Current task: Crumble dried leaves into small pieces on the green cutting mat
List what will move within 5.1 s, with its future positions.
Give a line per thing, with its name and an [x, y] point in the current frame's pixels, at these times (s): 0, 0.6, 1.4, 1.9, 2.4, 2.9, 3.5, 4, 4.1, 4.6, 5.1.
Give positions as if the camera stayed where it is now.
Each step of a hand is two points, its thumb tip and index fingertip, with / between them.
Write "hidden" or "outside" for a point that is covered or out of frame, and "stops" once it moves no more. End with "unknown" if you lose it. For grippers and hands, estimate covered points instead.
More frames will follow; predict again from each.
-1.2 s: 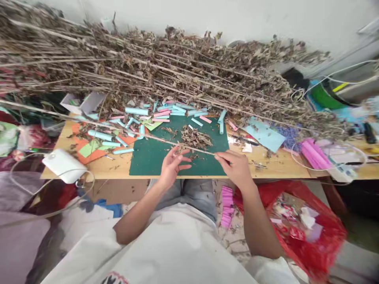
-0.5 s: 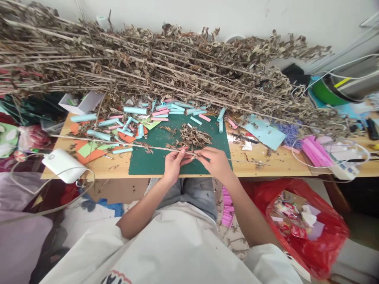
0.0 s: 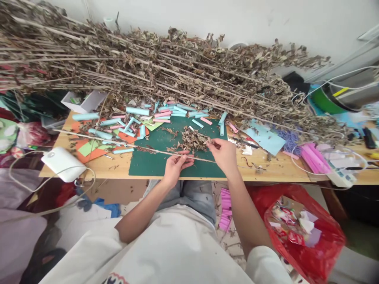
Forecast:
long dried plant stalk: [163, 152] [167, 151] [170, 156] [169, 154] [169, 156] [194, 163] [204, 183] [184, 168] [181, 168] [178, 176] [176, 168]
left hand: [187, 155]/[189, 152] [188, 154]/[187, 154] [185, 155]/[188, 150] [184, 154]/[187, 152] [186, 156]/[190, 158] [169, 160]/[174, 149] [121, 145]/[138, 151] [92, 144]/[118, 149] [84, 145]/[112, 146] [74, 149]/[104, 146] [141, 146]/[153, 152]
right hand: [208, 142]/[206, 145] [200, 162]/[197, 159] [196, 161]/[194, 161] [207, 149]/[206, 153] [198, 162]/[197, 158] [218, 170]/[214, 168] [189, 183]/[182, 175] [253, 169]/[252, 162] [284, 164]/[284, 161] [297, 187]/[300, 191] unknown

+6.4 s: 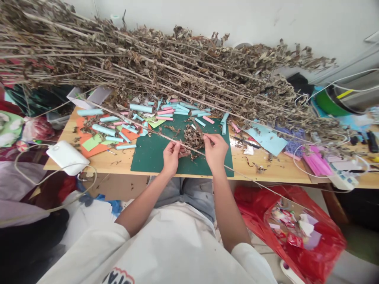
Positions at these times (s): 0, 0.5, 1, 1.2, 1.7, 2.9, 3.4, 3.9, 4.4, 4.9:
long dried plant stalk: [197, 151] [196, 152] [195, 154] [194, 155] [189, 150] [203, 160] [202, 157] [205, 161] [210, 164] [221, 171]
left hand: [180, 144]/[181, 145] [181, 144]/[181, 147] [180, 144]/[182, 145] [183, 148]/[185, 146] [191, 153]/[194, 150] [192, 151]/[194, 151] [198, 153]/[201, 157] [197, 156]/[199, 156] [194, 155]/[195, 152] [187, 148]/[189, 150]
right hand: [207, 137]/[203, 137] [193, 150]/[189, 150] [206, 139]/[199, 133] [190, 145]/[187, 140] [186, 146]/[183, 147] [208, 162]/[204, 163] [190, 151]/[188, 150] [202, 137]/[199, 141] [205, 163]/[202, 160] [212, 166]/[213, 158]

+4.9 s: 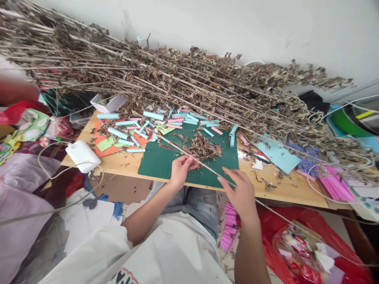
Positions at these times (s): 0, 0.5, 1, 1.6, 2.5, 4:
long dried plant stalk: [228, 182] [221, 185] [222, 190] [220, 189] [221, 192] [220, 185]
left hand: [194, 156]/[195, 158] [197, 162]/[196, 161] [197, 162]/[196, 163] [196, 162]/[196, 163] [197, 162]/[195, 165] [202, 161]/[199, 163]
right hand: [218, 177]/[219, 169] [196, 157]/[194, 159] [200, 147]/[200, 144] [188, 153]/[185, 155] [205, 143]/[203, 142] [215, 182]/[212, 177]

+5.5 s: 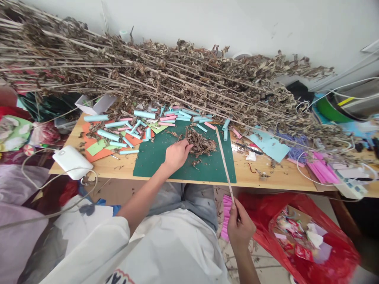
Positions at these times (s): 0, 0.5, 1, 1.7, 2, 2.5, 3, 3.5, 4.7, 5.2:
long dried plant stalk: [235, 207] [236, 241] hidden hidden hidden hidden hidden hidden hidden hidden
pile of dried leaves: [200, 144] [200, 144] [200, 143] [199, 144] [196, 137] [195, 134] [194, 134] [191, 134] stops
small clump of dried leaf: hidden hidden hidden hidden hidden hidden hidden [186, 151] [174, 155] [184, 156]
left hand: [191, 146]/[189, 148] [196, 165]/[195, 140] [194, 157]/[193, 137] [193, 157]/[191, 133] [190, 145]/[192, 129] [196, 153]/[197, 130] [189, 148]/[194, 131] [185, 151]/[186, 149] [184, 155]/[183, 154] [187, 158]/[186, 156]
right hand: [233, 206]/[234, 200] [235, 241]/[233, 242] [240, 265]/[236, 267] [207, 158]/[220, 145] [203, 137]/[210, 130] [205, 137]/[204, 130] [211, 139]/[207, 136] [187, 155]/[188, 148] [193, 155]/[190, 154] [188, 157]/[185, 156]

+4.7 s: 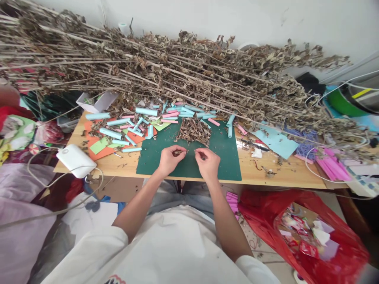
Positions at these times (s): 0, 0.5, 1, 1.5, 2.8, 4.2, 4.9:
small clump of dried leaf: [177, 152] [188, 153] [189, 153] [189, 153] [185, 156] [187, 154] [189, 154]
right hand: [197, 152]/[194, 152] [192, 155]/[189, 154] [196, 155]/[192, 153] [191, 155]/[188, 154] [188, 154]/[186, 153] [190, 155]/[185, 155] [196, 156]/[188, 154]

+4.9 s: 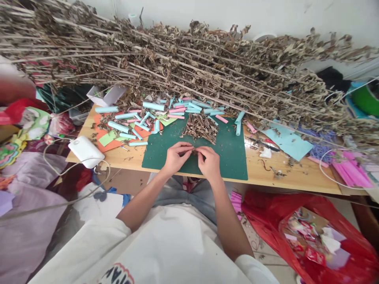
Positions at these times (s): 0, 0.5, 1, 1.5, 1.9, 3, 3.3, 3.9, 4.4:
left hand: [192, 152]/[195, 149] [192, 152]/[194, 148] [190, 150]/[192, 151] [191, 150]/[192, 147] [191, 150]/[192, 152] [191, 150]/[194, 151] [192, 152]/[197, 151] [184, 132]/[184, 129] [177, 128]/[179, 129]

